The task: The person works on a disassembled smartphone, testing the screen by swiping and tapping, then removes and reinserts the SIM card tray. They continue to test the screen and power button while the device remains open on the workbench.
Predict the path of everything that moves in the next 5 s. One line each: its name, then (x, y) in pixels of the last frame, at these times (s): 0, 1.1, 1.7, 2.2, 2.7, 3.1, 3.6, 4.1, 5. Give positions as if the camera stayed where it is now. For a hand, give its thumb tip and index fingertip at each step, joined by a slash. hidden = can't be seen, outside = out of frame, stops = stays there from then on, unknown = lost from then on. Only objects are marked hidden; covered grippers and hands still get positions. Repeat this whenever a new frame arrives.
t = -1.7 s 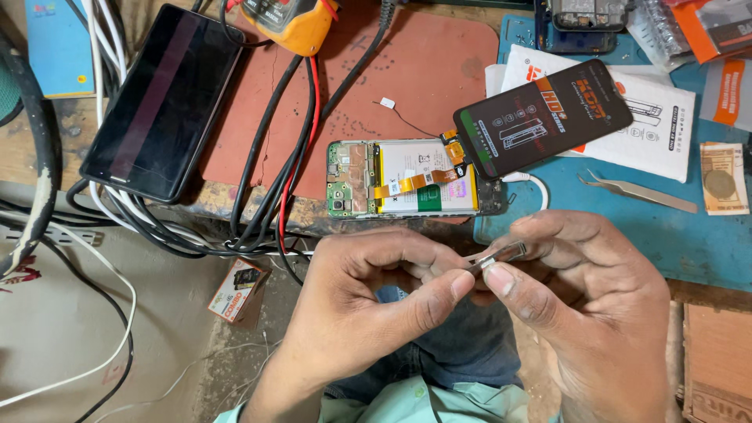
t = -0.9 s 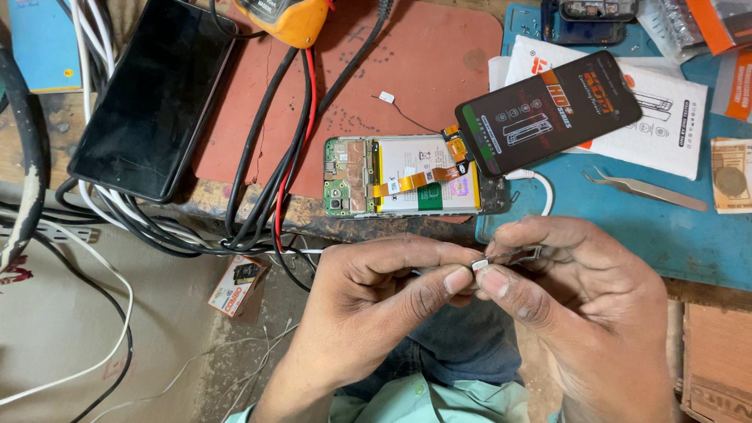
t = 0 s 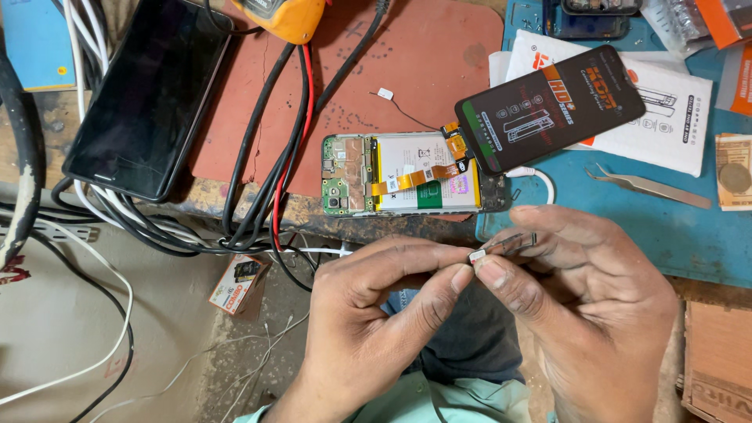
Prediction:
metal SIM card tray: (505, 246) (496, 249) (510, 279) (506, 314) (483, 228) (384, 97) (356, 107) (353, 115) (347, 119)
white nano SIM card: (477, 255) hidden hidden hidden hidden (379, 118) (354, 126) (353, 136) (348, 140)
left hand: (457, 282)/(461, 259) (467, 261)/(453, 250) (478, 306)/(469, 280) (459, 323)/(454, 302) (414, 258)/(393, 207) (393, 228)/(351, 158) (382, 230)/(351, 162) (383, 239)/(350, 169) (383, 242)/(348, 173)
right hand: (495, 270)/(526, 213) (516, 269)/(537, 210) (515, 301)/(517, 263) (511, 320)/(554, 266) (490, 248)/(525, 191) (395, 110)/(391, 63) (364, 116)/(359, 78) (360, 126)/(351, 86) (354, 128)/(343, 93)

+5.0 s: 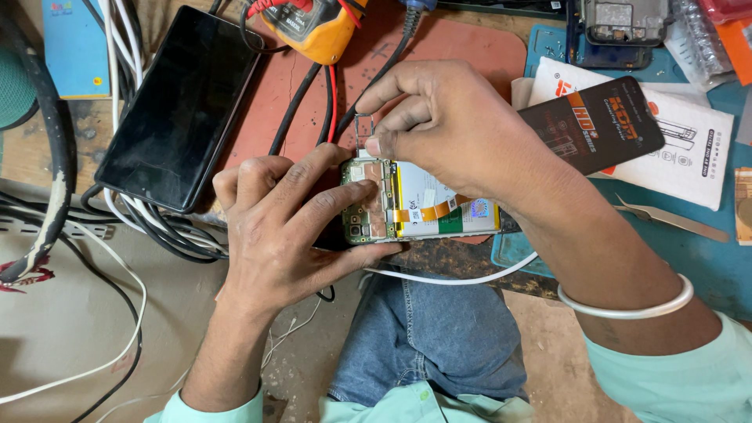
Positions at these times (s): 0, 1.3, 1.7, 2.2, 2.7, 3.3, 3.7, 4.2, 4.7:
left hand: (395, 256)/(364, 187) (394, 249)/(364, 178) (363, 177)/(327, 129) (366, 175)/(373, 181) stops
right hand: (372, 143)/(363, 108) (377, 134)/(369, 94) (371, 134)/(368, 96) (367, 135)/(364, 95) (368, 139)/(363, 98) (374, 143)/(358, 110) (369, 143)/(358, 123) (366, 144)/(353, 131) (368, 145)/(355, 141)

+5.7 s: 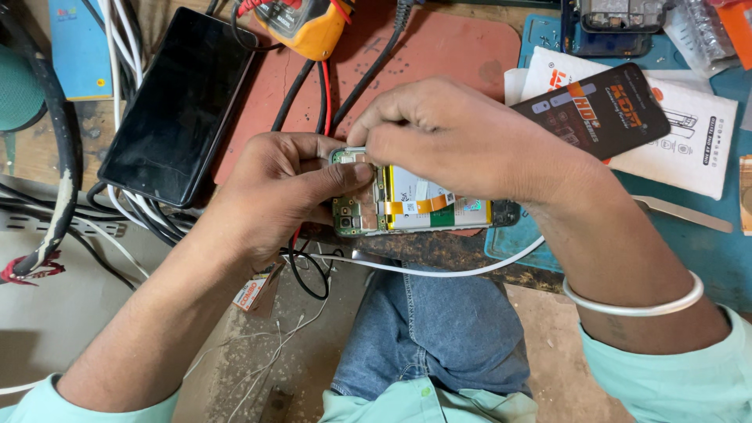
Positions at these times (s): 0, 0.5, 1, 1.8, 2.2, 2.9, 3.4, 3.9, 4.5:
opened smartphone body with exposed battery: (422, 194) (400, 195) (398, 199) (403, 199) (405, 214) (394, 229) (385, 233) stops
replacement phone screen with printed film: (584, 119) (584, 119) (584, 119) (584, 119) (570, 128) (560, 143) (556, 139) stops
left hand: (360, 168)/(369, 170) (360, 169)/(355, 134) (366, 234)/(349, 165) (376, 272)/(337, 180) (364, 272)/(327, 194) (361, 273)/(316, 212) (355, 282)/(309, 216) (353, 282)/(307, 218) (349, 285)/(304, 216)
right hand: (367, 160)/(357, 148) (390, 238)/(361, 140) (387, 241)/(362, 140) (390, 316)/(391, 200) (496, 278)/(572, 188) (508, 255)/(589, 190) (502, 244)/(582, 170) (505, 241)/(582, 183) (498, 242)/(574, 167)

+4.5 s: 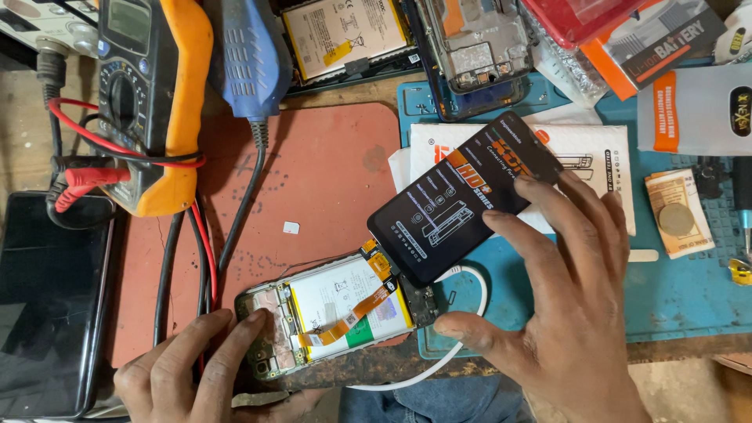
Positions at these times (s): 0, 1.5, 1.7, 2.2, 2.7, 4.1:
right hand: (437, 326)/(496, 216) (458, 327)/(507, 234) (457, 331)/(504, 220) (467, 333)/(524, 226) (458, 334)/(517, 228) (458, 327)/(520, 226)

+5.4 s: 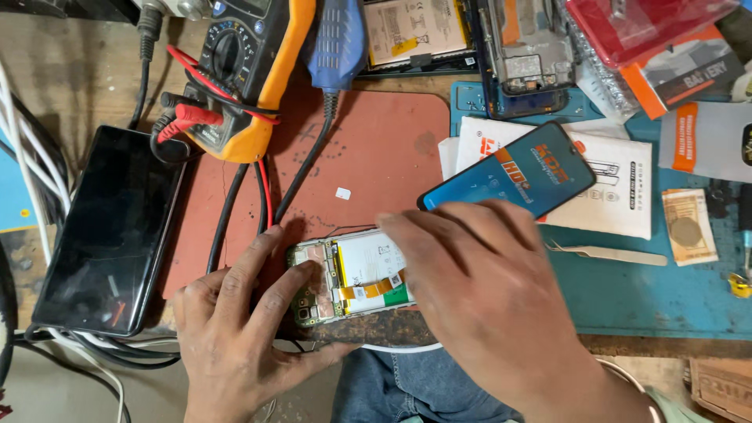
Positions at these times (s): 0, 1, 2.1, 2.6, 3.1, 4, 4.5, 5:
opened smartphone body with exposed battery: (371, 275) (359, 280) (369, 276) (362, 281) (360, 291) (359, 293) (364, 278) (347, 302)
thin black antenna wire: (356, 227) hidden hidden hidden hidden (342, 244) (349, 254) (308, 260)
left hand: (350, 338)/(299, 269) (352, 333)/(311, 269) (368, 334)/(324, 264) (362, 335)/(318, 269) (344, 329)/(294, 263) (309, 265)/(293, 249) (303, 266)/(292, 260) (291, 270)/(278, 266)
right hand: (414, 270)/(397, 218) (355, 226)/(327, 182) (356, 239)/(343, 214) (334, 244)/(323, 223) (333, 253)/(316, 228) (328, 250)/(330, 223) (359, 208)/(358, 175) (308, 272)/(300, 234)

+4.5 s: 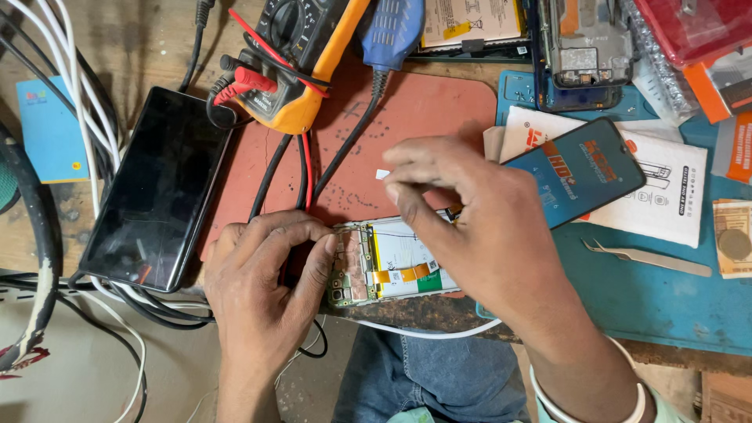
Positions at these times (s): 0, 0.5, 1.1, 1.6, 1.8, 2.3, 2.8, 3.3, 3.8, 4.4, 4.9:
opened smartphone body with exposed battery: (402, 257) (388, 278) (436, 245) (402, 265) (388, 273) (389, 272) (389, 271) (417, 253) (435, 238) (430, 242) (426, 253)
replacement phone screen with printed film: (563, 177) (563, 177) (540, 192) stops
thin black antenna wire: (385, 234) (353, 233) (406, 243) stops
left hand: (330, 245)/(320, 238) (318, 249)/(305, 244) (293, 265)/(281, 259) (270, 281)/(255, 283) (263, 291)/(249, 289) (240, 322)/(228, 304) (264, 312)/(248, 284) (260, 318)/(280, 308) (280, 309)/(299, 294) (368, 357)/(327, 282) (372, 342)/(336, 282)
right hand: (394, 192)/(395, 159) (339, 250)/(334, 212) (527, 271)/(572, 204) (524, 281)/(598, 204) (519, 284)/(593, 208) (517, 278)/(583, 203) (521, 281)/(598, 199) (520, 282)/(602, 204) (519, 278)/(597, 208) (530, 267)/(604, 209) (529, 256)/(599, 202)

